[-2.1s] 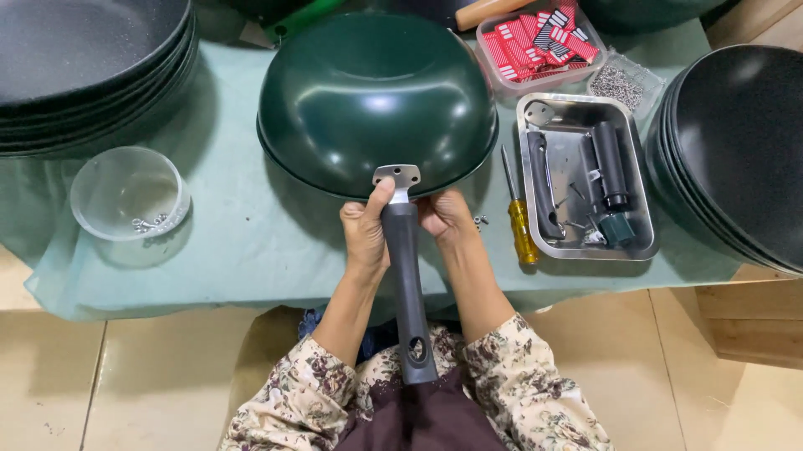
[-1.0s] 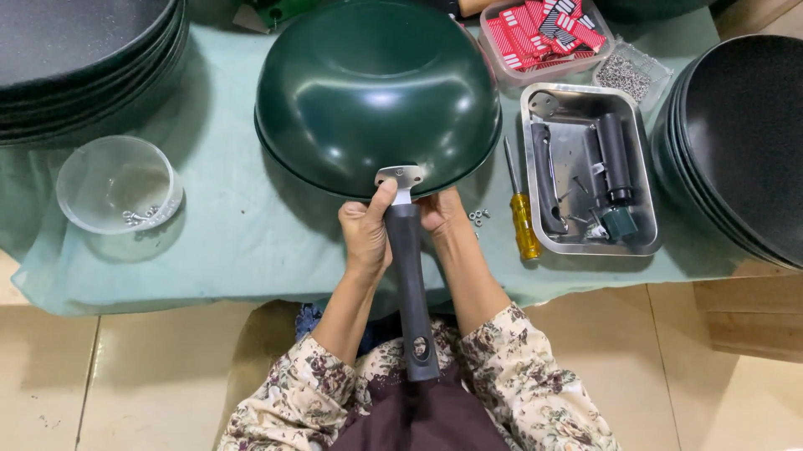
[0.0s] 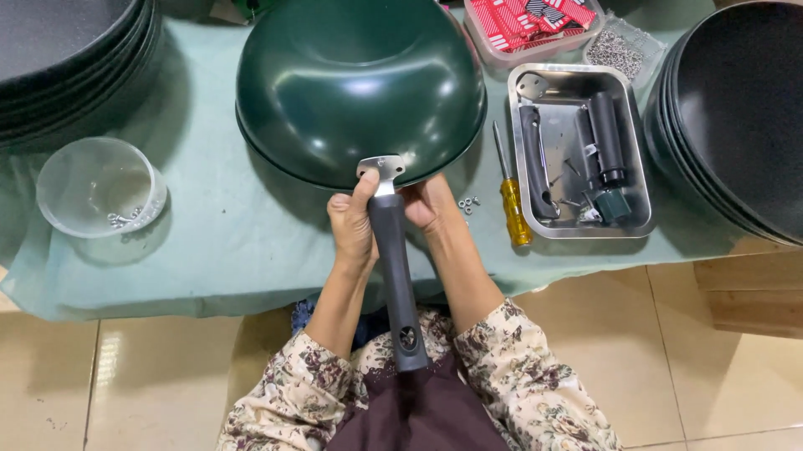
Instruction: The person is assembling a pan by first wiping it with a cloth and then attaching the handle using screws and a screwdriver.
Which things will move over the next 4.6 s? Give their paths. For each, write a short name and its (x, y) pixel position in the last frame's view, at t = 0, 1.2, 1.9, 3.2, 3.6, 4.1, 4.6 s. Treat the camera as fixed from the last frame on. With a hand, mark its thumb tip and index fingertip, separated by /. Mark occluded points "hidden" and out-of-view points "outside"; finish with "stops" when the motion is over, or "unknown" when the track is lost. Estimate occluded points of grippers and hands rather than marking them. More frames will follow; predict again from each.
right hand: (404, 171)/(398, 159) (467, 216)/(471, 212) (380, 171)/(381, 168) (416, 174)/(393, 186) (429, 171)/(385, 162) (388, 166)/(377, 170) (382, 165)/(377, 169)

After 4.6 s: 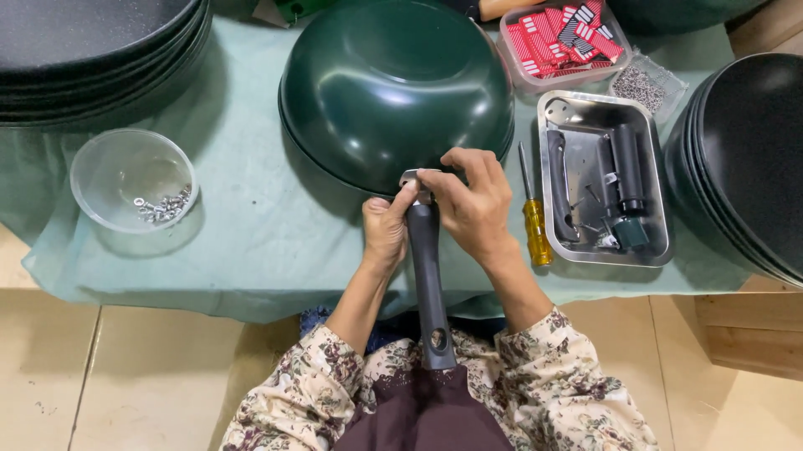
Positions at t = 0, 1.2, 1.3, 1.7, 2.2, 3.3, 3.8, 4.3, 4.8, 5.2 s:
dark grey pan handle with metal bracket: (427, 274) (426, 273) (425, 272) (423, 272) (424, 270) (413, 268) (410, 268) (410, 262) (414, 265) (423, 267)
left hand: (414, 185)/(415, 183) (412, 188)/(413, 191) (413, 187)/(413, 192) (416, 183)/(416, 191) (416, 182)/(414, 183) (411, 182)/(405, 171) (404, 180)/(398, 168) (407, 180)/(395, 159) (407, 184)/(393, 159) (411, 180)/(405, 158)
right hand: (429, 169)/(424, 173) (426, 171)/(426, 176) (426, 172)/(427, 177) (447, 179)/(446, 164) (509, 225)/(497, 213) (423, 178)/(428, 172) (418, 183)/(421, 178) (421, 177)/(421, 166) (422, 183)/(418, 162) (430, 192)/(428, 158)

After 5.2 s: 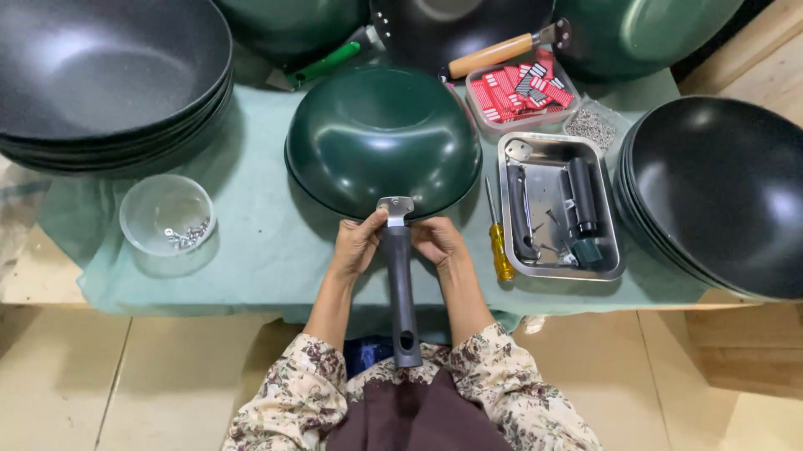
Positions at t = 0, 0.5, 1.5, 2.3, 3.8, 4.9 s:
right hand: (404, 221)/(403, 193) (408, 232)/(412, 214) (453, 232)/(444, 215) (462, 232)/(461, 229) (401, 195)/(394, 190) (405, 195)/(403, 185)

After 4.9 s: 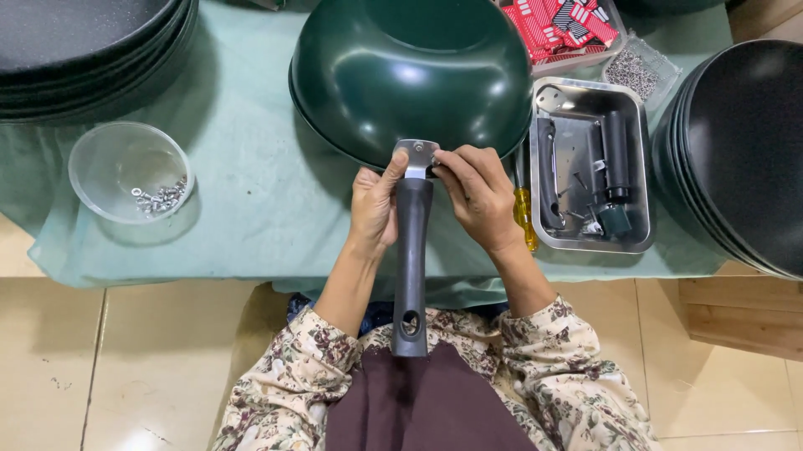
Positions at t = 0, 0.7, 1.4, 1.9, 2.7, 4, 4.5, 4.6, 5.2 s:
right hand: (438, 163)/(438, 151) (435, 160)/(435, 152) (443, 160)/(450, 152) (435, 164)/(434, 160) (432, 161)/(427, 153) (476, 169)/(440, 149) (450, 171)/(437, 164) (442, 167)/(440, 165) (437, 166)/(441, 164)

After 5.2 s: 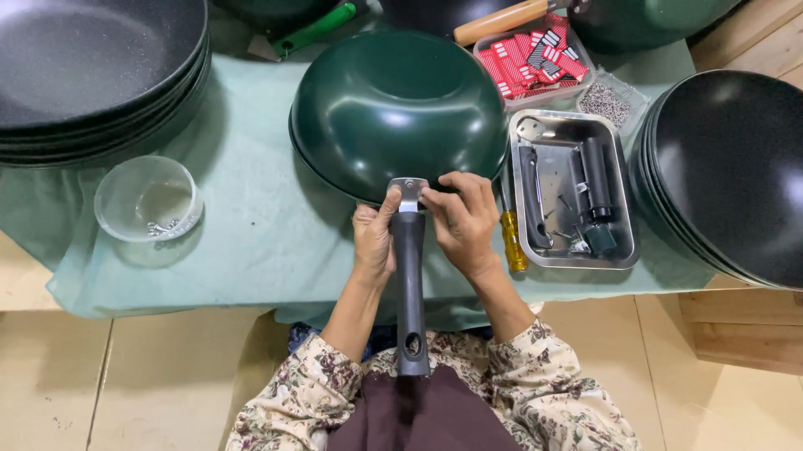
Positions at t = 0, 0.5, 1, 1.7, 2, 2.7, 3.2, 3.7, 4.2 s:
right hand: (424, 193)/(426, 191) (424, 192)/(431, 191) (422, 191)/(432, 190) (456, 213)/(452, 208) (465, 243)/(472, 231) (465, 248)/(469, 247) (418, 188)/(418, 179) (414, 187)/(412, 182) (422, 194)/(418, 195)

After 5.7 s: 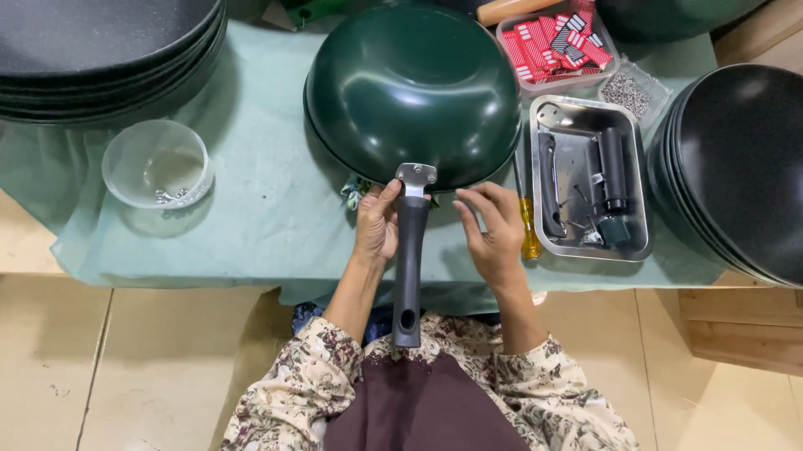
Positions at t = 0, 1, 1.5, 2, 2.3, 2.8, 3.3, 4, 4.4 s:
right hand: (458, 201)/(460, 189) (387, 171)/(393, 178) (388, 172)/(400, 179) (393, 166)/(401, 178) (396, 169)/(401, 177) (395, 179)/(401, 177) (394, 177)/(403, 181) (422, 171)/(391, 177) (428, 170)/(419, 186)

